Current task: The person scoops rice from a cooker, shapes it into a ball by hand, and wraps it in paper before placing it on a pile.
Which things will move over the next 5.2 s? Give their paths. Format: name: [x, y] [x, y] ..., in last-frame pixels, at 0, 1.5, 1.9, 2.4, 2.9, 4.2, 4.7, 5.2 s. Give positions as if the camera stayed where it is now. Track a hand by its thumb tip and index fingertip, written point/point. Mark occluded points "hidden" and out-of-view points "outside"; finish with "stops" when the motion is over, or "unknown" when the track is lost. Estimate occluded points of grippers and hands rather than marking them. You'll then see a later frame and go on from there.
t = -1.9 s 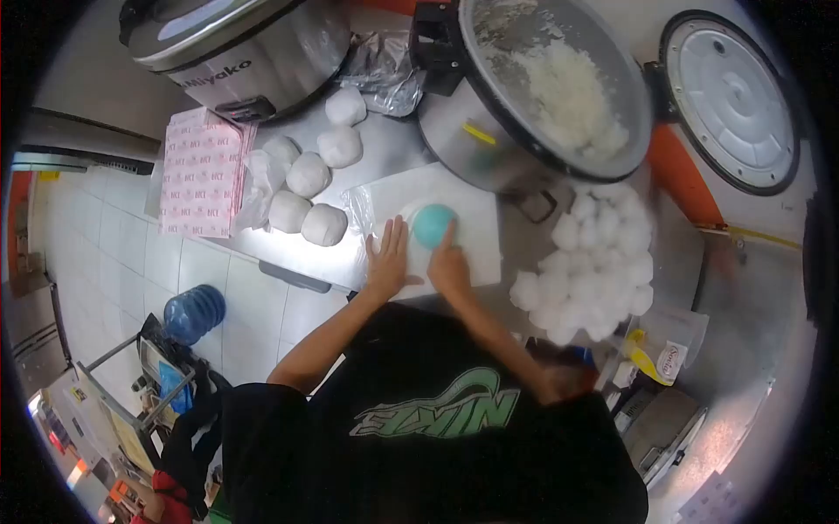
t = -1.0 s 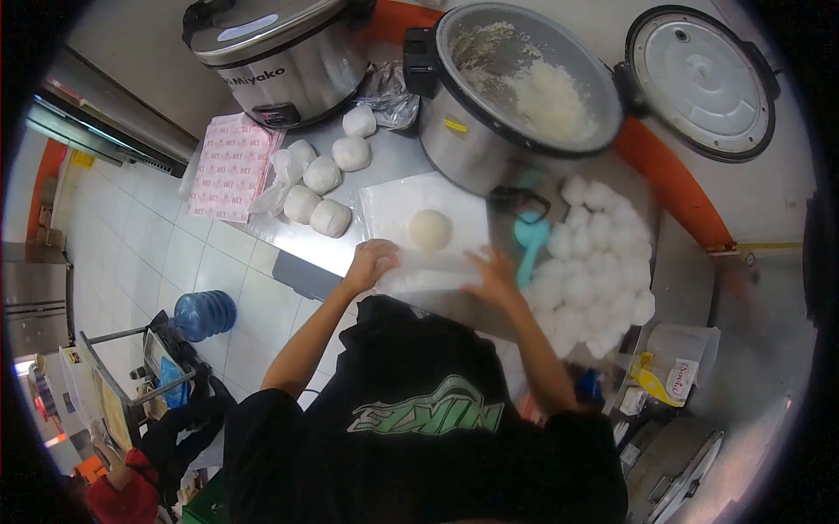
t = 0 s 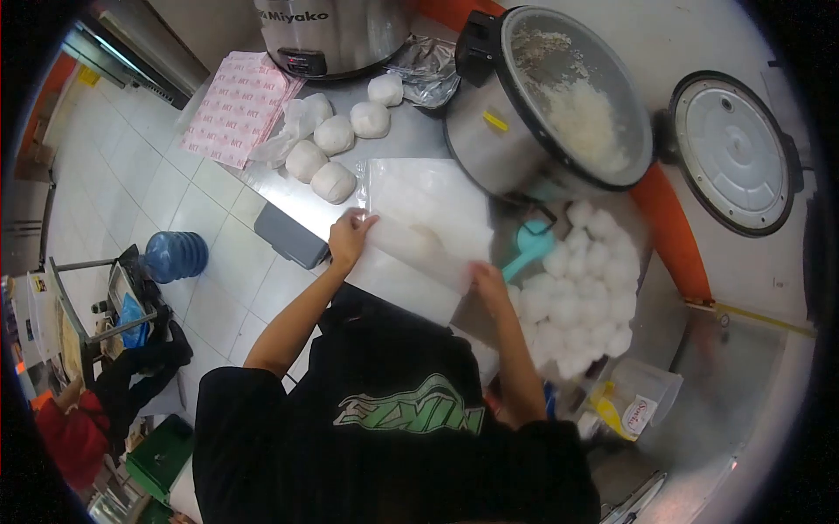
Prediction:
ball of rice: [423, 241] hidden hidden [424, 255] [422, 251] [435, 255] [474, 265] [595, 291]
white wrapping paper sheet: [421, 249] [419, 245] [427, 245] [424, 256] [422, 251] [435, 255] [472, 264] [592, 289]
left hand: [377, 217]/[363, 212] [419, 283]/[427, 250] [415, 242]/[428, 232] [401, 255]/[411, 243] [400, 235]/[408, 229] [450, 249]/[448, 238] [489, 249]/[497, 258] [576, 285]/[575, 257]
right hand: [469, 266]/[467, 262] [432, 250]/[426, 235] [443, 269]/[439, 245] [444, 291]/[451, 277] [453, 281]/[454, 274] [442, 285]/[451, 276] [486, 291]/[503, 275] [615, 313]/[617, 290]

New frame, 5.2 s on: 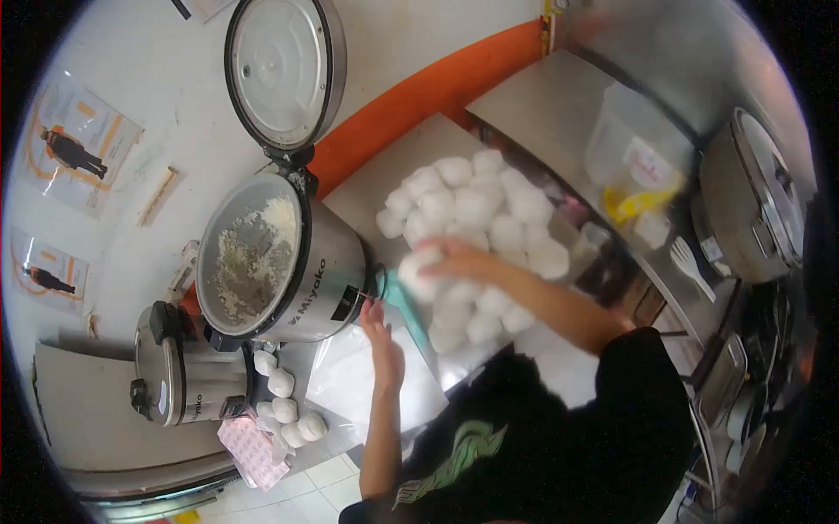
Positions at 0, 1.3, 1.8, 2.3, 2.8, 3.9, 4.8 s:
teal plastic rice scoop: [397, 293] [343, 276] [302, 222] [308, 303] [278, 279] [256, 288] [349, 377]
ball of rice: hidden hidden hidden hidden hidden [235, 302] [311, 360]
left hand: [379, 321]/[367, 302] [294, 372]/[269, 365] [204, 323]/[195, 313] [204, 325]/[200, 324] [207, 329]/[201, 329] [207, 346]/[202, 341] [371, 406]/[329, 393]
right hand: [420, 276]/[415, 250] [347, 286]/[314, 248] [305, 215]/[304, 210] [302, 296]/[307, 292] [274, 275]/[273, 265] [244, 283]/[249, 290] [362, 389]/[342, 364]

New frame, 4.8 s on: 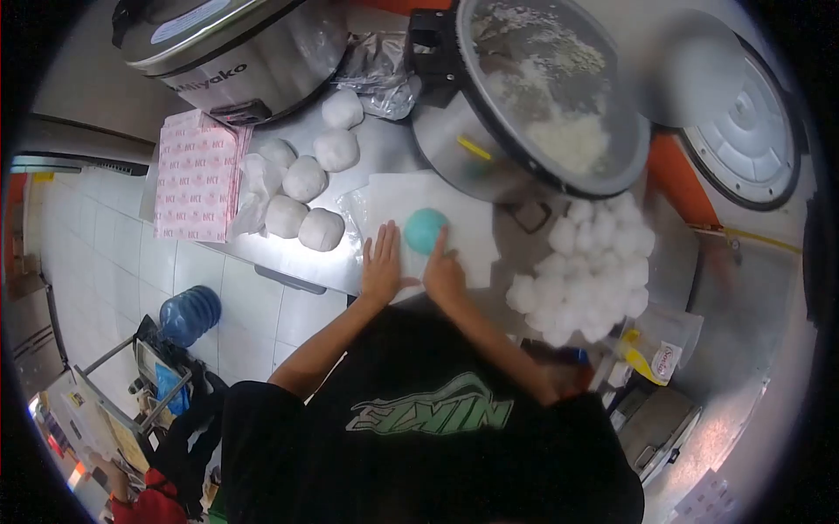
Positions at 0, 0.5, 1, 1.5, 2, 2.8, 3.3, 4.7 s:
teal plastic rice scoop: [426, 233] [494, 242] [529, 231] stops
ball of rice: [462, 206] [427, 238] [427, 238] [427, 264] [420, 261] hidden hidden [421, 263]
white wrapping paper sheet: [430, 236] [430, 236] [425, 243] [424, 263] stops
left hand: [418, 282]/[394, 227] [403, 290]/[396, 263] [394, 276]/[391, 269] [373, 306]/[381, 294] [372, 259]/[359, 258] [394, 222]/[398, 217] [431, 313]/[424, 272] [391, 273]/[399, 261]
right hand: [431, 261]/[450, 225] [501, 263]/[519, 234] [469, 279]/[471, 258] [477, 307]/[474, 303] [479, 262]/[478, 257] [467, 253]/[472, 239] [433, 249]/[429, 235] [450, 291]/[450, 281]

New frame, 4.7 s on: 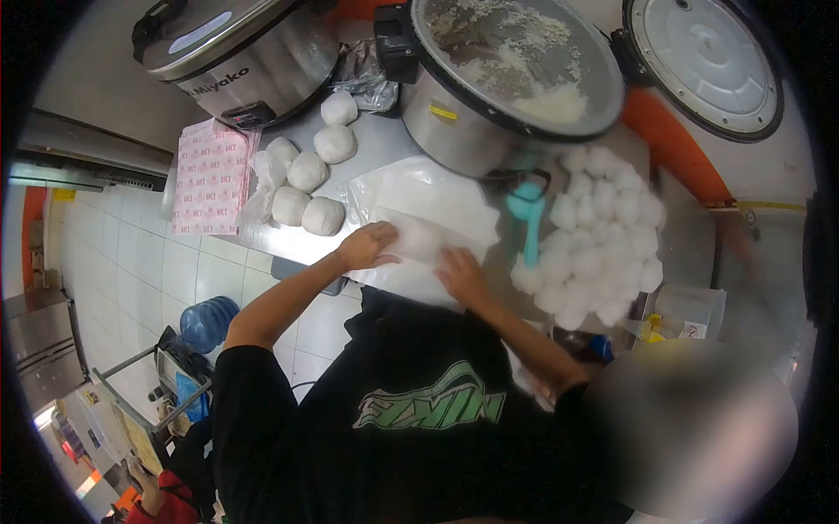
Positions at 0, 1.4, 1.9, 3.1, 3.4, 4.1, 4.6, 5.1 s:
teal plastic rice scoop: [528, 208] [528, 208] [528, 208] [528, 208] [528, 208] [528, 215] [526, 55] [450, 81]
ball of rice: [417, 240] [422, 245] [444, 237] [646, 203] [648, 206] hidden hidden hidden
white wrapping paper sheet: [417, 241] [422, 245] [444, 237] [646, 204] [648, 206] hidden hidden hidden
left hand: [389, 251]/[396, 239] [399, 236]/[403, 226] [454, 238]/[436, 221] [507, 249]/[496, 226] [432, 235]/[420, 218] [418, 226]/[415, 186] [445, 115]/[376, 32] [449, 111]/[383, 20]
right hand: [447, 266]/[447, 256] [445, 260]/[446, 250] [443, 267]/[447, 253] [652, 198]/[665, 201] [653, 205]/[670, 208] [555, 234]/[550, 209] [548, 65]/[552, 48] [481, 91]/[479, 88]

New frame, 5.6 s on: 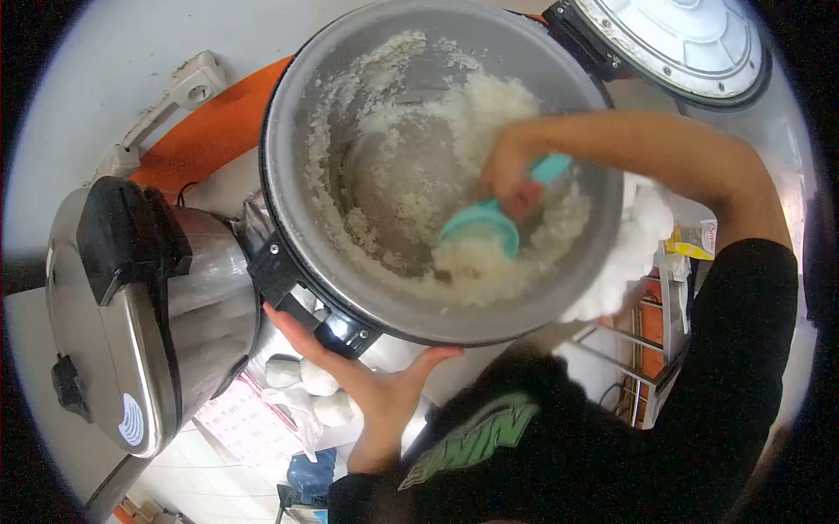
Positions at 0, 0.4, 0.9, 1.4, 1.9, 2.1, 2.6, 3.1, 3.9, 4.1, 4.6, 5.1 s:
teal plastic rice scoop: [482, 228] [462, 239] [512, 237] [484, 198] [434, 260] [463, 250] [559, 335] [443, 340] [495, 316] [532, 273] [540, 271] [540, 271]
ball of rice: hidden hidden [502, 262] [469, 243] [431, 290] [474, 296] [554, 397] [516, 406] [482, 412] stops
white wrapping paper sheet: [453, 330] [453, 330] [453, 330] [453, 330] [453, 330] [453, 330] [453, 330] [453, 330] [453, 330] [453, 330] [449, 338] [461, 346]
right hand: [516, 212]/[525, 206] [495, 229]/[497, 228] [561, 215]/[546, 220] [519, 192]/[521, 185] [482, 258]/[469, 261] [522, 252]/[496, 258] [578, 380]/[557, 371] [467, 362]/[456, 334] [522, 338]/[523, 316] [550, 298]/[546, 265] [510, 336]/[503, 333] [519, 334]/[517, 334]

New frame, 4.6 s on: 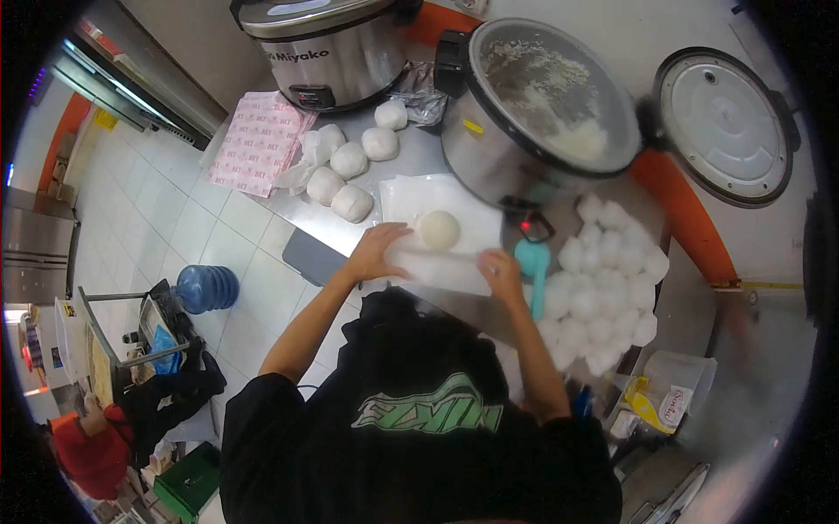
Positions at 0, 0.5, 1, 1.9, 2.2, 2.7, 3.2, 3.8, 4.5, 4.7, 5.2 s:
ball of rice: [438, 231] [438, 231] [438, 231] hidden hidden hidden [450, 252] [452, 256] [462, 258] [471, 257] [539, 281]
white wrapping paper sheet: [438, 238] [430, 266] [433, 264] [439, 268] [424, 263] [431, 261] [435, 259] [435, 255] [437, 258] [445, 258] [494, 271]
left hand: [403, 251]/[406, 243] [389, 242]/[386, 248] [427, 286]/[431, 262] [418, 280]/[421, 257] [436, 299]/[438, 263] [416, 262]/[428, 246] [408, 261]/[421, 249] [430, 237]/[438, 229] [425, 246]/[434, 237] [436, 247]/[443, 239] [507, 255]/[511, 257]
right hand: [481, 265]/[479, 258] [483, 284]/[480, 288] [471, 249]/[473, 237] [464, 252]/[459, 228] [442, 251]/[438, 238] [447, 271]/[440, 245] [457, 288]/[460, 276] [460, 257]/[463, 252] [461, 272]/[463, 268] [457, 279]/[461, 273] [497, 295]/[513, 280]

